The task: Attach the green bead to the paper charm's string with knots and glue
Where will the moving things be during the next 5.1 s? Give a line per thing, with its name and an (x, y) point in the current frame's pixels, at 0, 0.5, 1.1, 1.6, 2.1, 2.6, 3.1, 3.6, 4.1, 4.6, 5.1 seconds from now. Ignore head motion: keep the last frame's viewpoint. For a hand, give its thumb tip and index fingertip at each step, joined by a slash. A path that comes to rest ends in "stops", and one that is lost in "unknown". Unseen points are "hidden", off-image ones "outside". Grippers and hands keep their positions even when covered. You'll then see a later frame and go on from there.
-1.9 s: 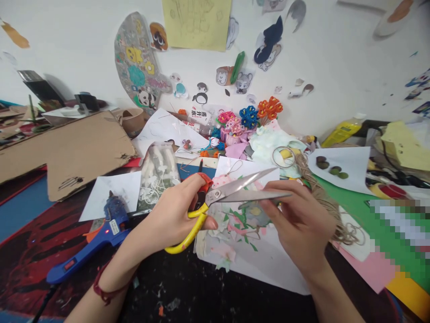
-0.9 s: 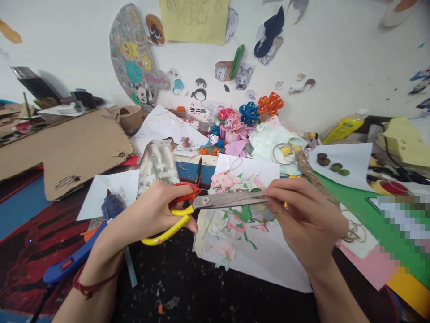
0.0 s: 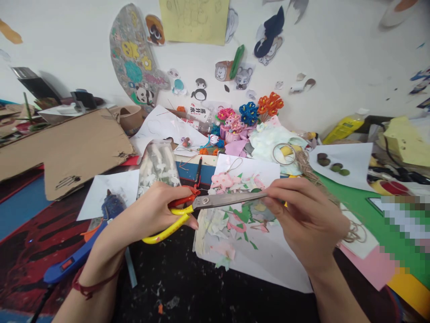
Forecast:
scissors with red and yellow handles: (203, 202) (214, 181) (229, 199) (230, 201) (237, 206) (239, 207) (236, 204) (195, 167) (197, 185) (235, 231) (236, 229)
paper turtle charm with string and green bead: (261, 211) (246, 223) (242, 223) (241, 225) (242, 227) (242, 229) (238, 230) (251, 210) (257, 214) (273, 224) (272, 223)
left hand: (193, 214)/(183, 216) (226, 204)/(212, 199) (235, 214)/(212, 214) (224, 221)/(214, 214) (221, 220)/(213, 216) (225, 219)/(221, 212) (220, 219)/(216, 213) (199, 184)/(191, 180) (197, 202)/(191, 198) (234, 250)/(221, 234) (234, 247)/(222, 231)
right hand: (268, 194)/(264, 199) (250, 203)/(249, 206) (244, 206)/(242, 208) (238, 210)/(238, 208) (243, 205)/(251, 218) (245, 206)/(258, 221) (240, 208)/(247, 217) (264, 194)/(265, 195) (269, 195)/(269, 195) (283, 205)/(289, 204) (282, 209)/(287, 212)

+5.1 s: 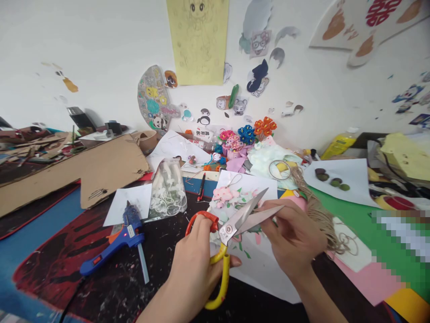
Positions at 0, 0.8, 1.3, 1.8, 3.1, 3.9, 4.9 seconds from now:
scissors with red and yellow handles: (227, 231) (226, 230) (203, 211) (178, 206) (172, 212) stops
paper turtle charm with string and green bead: (251, 224) (251, 224) (245, 216) (242, 215) (234, 223) (233, 228) (161, 229)
blue hot glue gun: (128, 235) (128, 235) (128, 235) (128, 235) (120, 242) (107, 240) (128, 261)
small white paper sheet: (129, 204) (129, 204) (129, 204) (129, 204) (129, 204) (140, 206) (138, 224)
left hand: (228, 249)/(218, 235) (221, 245)/(217, 235) (203, 226)/(201, 225) (180, 216)/(167, 220) (113, 253)/(116, 235) (117, 245)/(110, 248) (109, 271)/(114, 261)
right hand: (260, 214)/(259, 214) (260, 214)/(259, 215) (254, 204)/(254, 206) (250, 201)/(250, 202) (239, 209)/(242, 209) (235, 212)/(238, 213) (158, 205)/(158, 204)

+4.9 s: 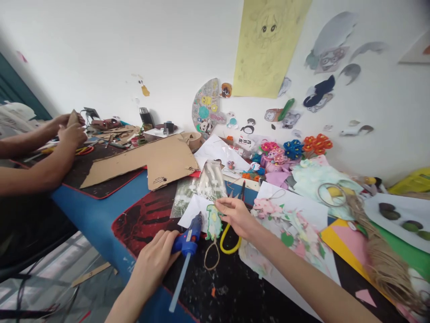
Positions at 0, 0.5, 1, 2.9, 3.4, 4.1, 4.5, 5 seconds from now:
paper turtle charm with string and green bead: (214, 223) (217, 236) (234, 251) (238, 242) (241, 240) (242, 246) stops
blue hot glue gun: (189, 240) (155, 240) (181, 271) (177, 265) (201, 228) (208, 220) stops
left hand: (178, 244)/(180, 237) (167, 245)/(161, 244) (183, 278)/(179, 258) (179, 254)/(176, 248) (199, 239)/(191, 221) (242, 248)/(246, 235) (241, 243)/(249, 244) (242, 243)/(248, 245)
right hand: (214, 202)/(211, 200) (216, 217)/(218, 219) (240, 231)/(238, 234) (247, 233)/(245, 235) (250, 232)/(249, 231) (256, 243)/(254, 242) stops

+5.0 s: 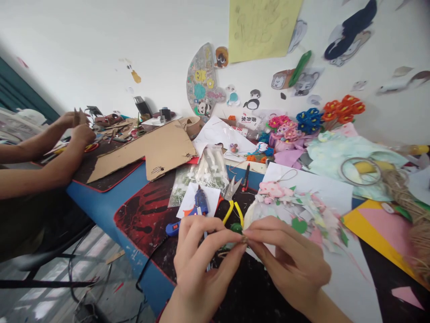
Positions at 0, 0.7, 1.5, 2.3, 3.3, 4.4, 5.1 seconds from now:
paper turtle charm with string and green bead: (234, 239) (235, 237) (235, 241) (238, 240) (239, 240) (258, 242) (318, 236)
left hand: (234, 236)/(239, 240) (231, 233)/(238, 240) (241, 238)/(241, 241) (229, 236)/(237, 243) (228, 233)/(234, 242) (241, 205)/(255, 205) (315, 228)/(328, 235)
right hand: (251, 236)/(246, 239) (249, 237)/(244, 238) (252, 237)/(244, 242) (250, 237)/(245, 240) (252, 238)/(243, 240) (271, 226)/(273, 232) (333, 230)/(329, 234)

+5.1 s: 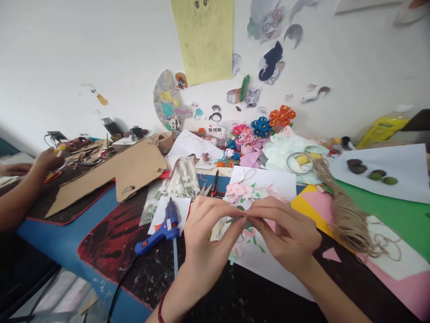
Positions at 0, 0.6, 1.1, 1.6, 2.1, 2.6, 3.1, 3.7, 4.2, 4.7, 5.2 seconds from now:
paper turtle charm with string and green bead: (242, 221) (241, 223) (240, 223) (240, 222) (241, 225) (241, 229) (241, 232) (240, 234) (238, 232) (240, 227) (252, 214)
left hand: (241, 215)/(245, 217) (243, 220)/(245, 222) (243, 219)/(244, 221) (243, 220)/(244, 221) (243, 220)/(242, 227) (237, 216)/(241, 226) (238, 218)/(237, 227) (237, 219)/(237, 226) (202, 218)/(211, 213) (148, 236)/(145, 234) (151, 240)/(156, 220)
right hand: (255, 214)/(246, 217) (255, 216)/(245, 217) (256, 214)/(245, 217) (256, 215)/(245, 217) (255, 217)/(244, 223) (250, 219)/(243, 223) (247, 221)/(243, 224) (244, 223)/(240, 222) (244, 219)/(244, 221) (246, 209)/(244, 209) (252, 193)/(253, 190)

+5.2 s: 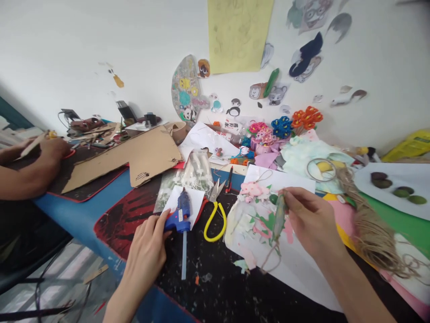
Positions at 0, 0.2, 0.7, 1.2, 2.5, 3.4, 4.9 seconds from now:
paper turtle charm with string and green bead: (279, 217) (254, 219) (201, 225) (207, 229) (212, 231) (216, 227) (201, 239)
blue hot glue gun: (179, 219) (174, 224) (172, 227) (149, 250) (162, 253) (171, 212) (150, 229)
left hand: (167, 228)/(172, 210) (167, 232)/(171, 212) (171, 234)/(176, 215) (153, 266)/(157, 243) (159, 274)/(164, 247) (171, 224)/(172, 207) (156, 234)/(160, 214)
right hand: (282, 196)/(281, 193) (255, 193)/(252, 191) (195, 200)/(202, 211) (207, 208)/(209, 213) (214, 213)/(211, 217) (223, 208)/(220, 212) (190, 217)/(198, 222)

